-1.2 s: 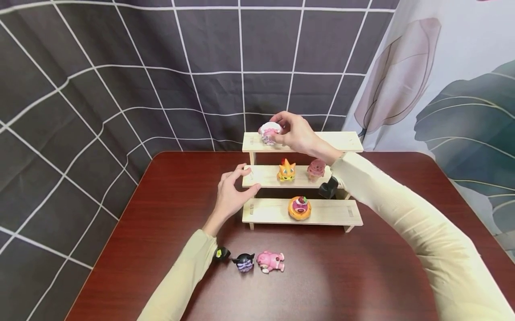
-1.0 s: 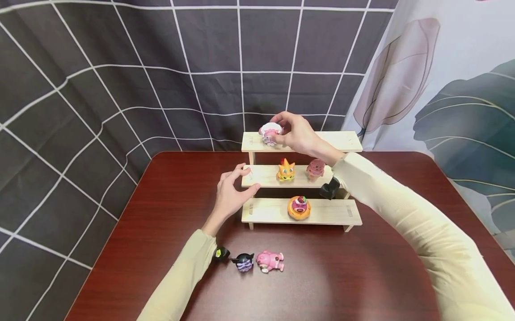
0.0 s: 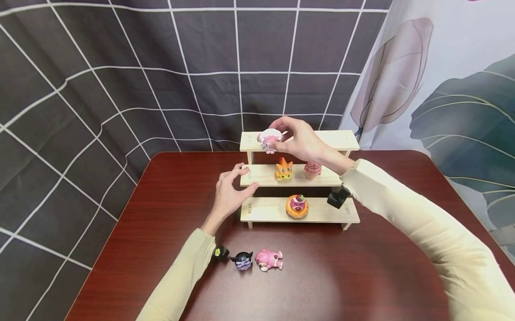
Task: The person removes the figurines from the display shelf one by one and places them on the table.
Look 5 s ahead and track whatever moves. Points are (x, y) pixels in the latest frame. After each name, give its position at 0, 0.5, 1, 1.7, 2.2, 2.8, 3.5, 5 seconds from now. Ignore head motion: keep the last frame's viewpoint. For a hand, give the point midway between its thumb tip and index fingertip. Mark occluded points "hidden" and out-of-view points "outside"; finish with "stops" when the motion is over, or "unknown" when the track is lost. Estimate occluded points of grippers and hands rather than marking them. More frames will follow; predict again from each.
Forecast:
white and pink figurine: (270, 140) (275, 146) (279, 156) (287, 175) (292, 191) (297, 208) (299, 226) (298, 250)
right hand: (274, 138) (280, 145) (284, 154) (292, 173) (297, 192) (302, 207) (301, 224) (301, 250)

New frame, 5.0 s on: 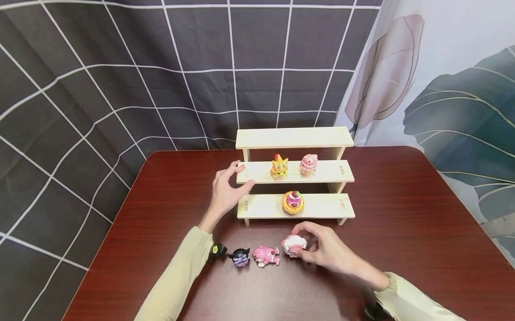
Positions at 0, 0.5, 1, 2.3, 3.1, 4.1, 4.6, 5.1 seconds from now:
right hand: (297, 246) (297, 249) (296, 252) (298, 253) (318, 229) (324, 191) (326, 176) (321, 167)

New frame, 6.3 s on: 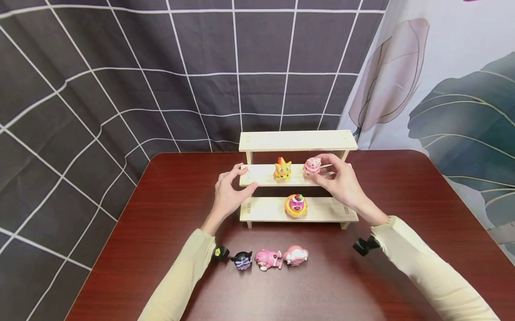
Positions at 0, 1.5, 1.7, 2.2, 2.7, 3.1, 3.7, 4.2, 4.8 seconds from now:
pink swirl cupcake figurine: (312, 168) (320, 182) (320, 185) (319, 197) (320, 209) (320, 220) (319, 233) (319, 241) (318, 249)
right hand: (318, 169) (323, 184) (323, 188) (322, 200) (324, 212) (323, 222) (323, 236) (323, 245) (322, 252)

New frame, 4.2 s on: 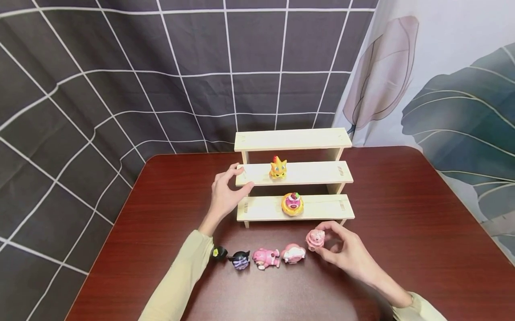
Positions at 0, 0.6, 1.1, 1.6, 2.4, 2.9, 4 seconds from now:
pink swirl cupcake figurine: (315, 239) (314, 247) (316, 249) stops
right hand: (320, 242) (318, 250) (321, 252) (321, 256) (323, 252) (331, 223) (299, 171)

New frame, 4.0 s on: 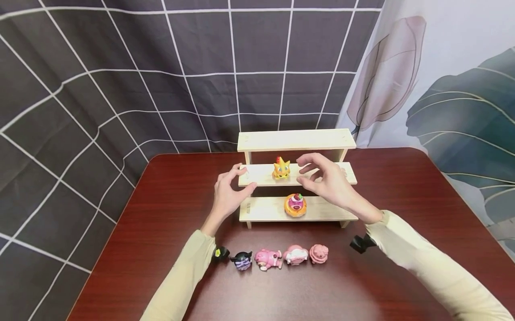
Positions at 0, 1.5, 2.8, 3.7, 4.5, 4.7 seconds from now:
orange Charmander figurine: (281, 169) (281, 168) (289, 172) (306, 177) (321, 189) (324, 193)
right hand: (303, 172) (286, 169) (294, 173) (312, 178) (327, 193) (330, 197)

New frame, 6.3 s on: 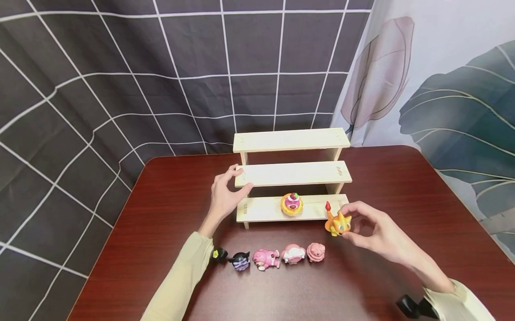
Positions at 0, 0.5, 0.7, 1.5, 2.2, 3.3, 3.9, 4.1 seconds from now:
orange Charmander figurine: (338, 224) (340, 232) (341, 235) (340, 241) (339, 242) (336, 246) stops
right hand: (347, 229) (349, 237) (349, 241) (349, 246) (346, 247) (342, 250) (342, 254) (342, 255)

